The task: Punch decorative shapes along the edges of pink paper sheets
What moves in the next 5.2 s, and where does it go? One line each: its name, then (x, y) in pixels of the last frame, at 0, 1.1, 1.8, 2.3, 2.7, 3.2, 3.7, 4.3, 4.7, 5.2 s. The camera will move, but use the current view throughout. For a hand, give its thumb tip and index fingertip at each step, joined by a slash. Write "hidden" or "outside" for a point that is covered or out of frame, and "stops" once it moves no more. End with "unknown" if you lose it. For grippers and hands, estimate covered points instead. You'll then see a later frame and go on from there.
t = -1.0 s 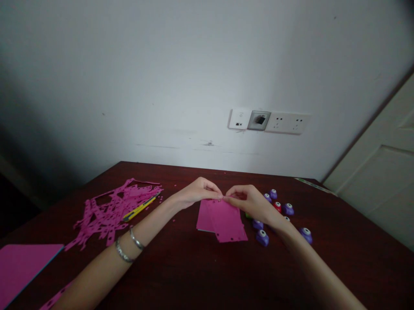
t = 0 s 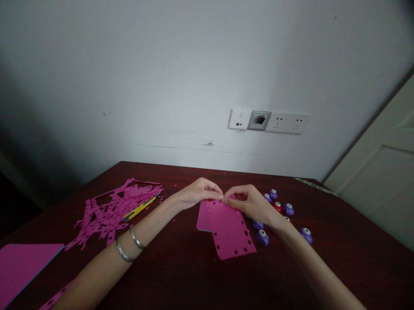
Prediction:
pink card with punched edges: (230, 229) (217, 195) (221, 189) (221, 187) (220, 188) (218, 188) (218, 198) (217, 217) stops
left hand: (222, 198)/(225, 199) (213, 183)/(212, 185) (211, 184)/(211, 184) (212, 184)/(211, 185) (212, 183)/(211, 185) (209, 184)/(210, 185) (209, 194)/(209, 195) (209, 210)/(207, 212) (206, 204)/(203, 207) (267, 262)/(257, 213)
right hand: (224, 201)/(223, 205) (229, 192)/(227, 190) (232, 189)/(233, 189) (233, 187)/(234, 186) (234, 188)/(233, 186) (238, 186)/(236, 184) (244, 184)/(242, 182) (245, 185)/(243, 183) (258, 184)/(254, 181) (293, 246)/(305, 211)

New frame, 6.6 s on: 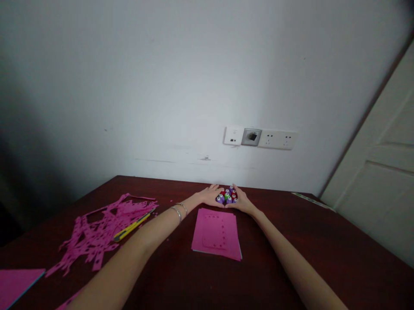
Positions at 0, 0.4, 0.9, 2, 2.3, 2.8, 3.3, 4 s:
pink card with punched edges: (214, 232) (214, 232) (214, 232) (214, 232) (218, 238) outside outside outside
plain pink paper sheet: (217, 232) (217, 232) (217, 232) (217, 232) (216, 235) (215, 232) (217, 231) (161, 193)
bunch of colorful craft punches: (227, 196) (211, 190) stops
left hand: (224, 210)/(224, 189) (208, 202)/(209, 185) (207, 199)/(206, 183) (205, 223)/(204, 215) (210, 216)/(202, 213) (205, 224)/(201, 215) (204, 222)/(201, 215) (153, 187)/(156, 182)
right hand: (227, 206)/(233, 184) (212, 199)/(218, 179) (212, 196)/(218, 178) (220, 221)/(221, 221) (226, 224)/(230, 228) (209, 291)/(213, 287) (237, 214)/(235, 210) (176, 195)/(176, 193)

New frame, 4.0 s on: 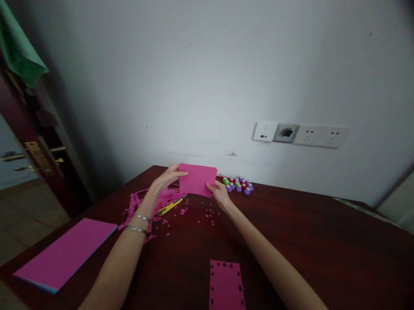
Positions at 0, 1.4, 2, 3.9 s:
plain pink paper sheet: (197, 180) (256, 204) (259, 218) (256, 216)
left hand: (188, 175)/(190, 171) (224, 213)/(224, 199) (214, 202)/(216, 202) (243, 208)/(248, 204)
right hand: (206, 184)/(205, 182) (268, 208)/(265, 203) (269, 218)/(270, 214) (271, 213)/(272, 205)

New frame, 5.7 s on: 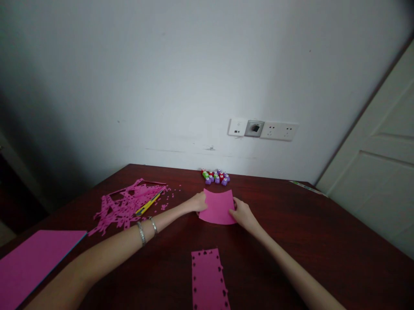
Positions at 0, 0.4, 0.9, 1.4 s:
right hand: (232, 210)/(227, 203) (231, 211)/(234, 199) (232, 205)/(232, 192) (232, 207)/(227, 195)

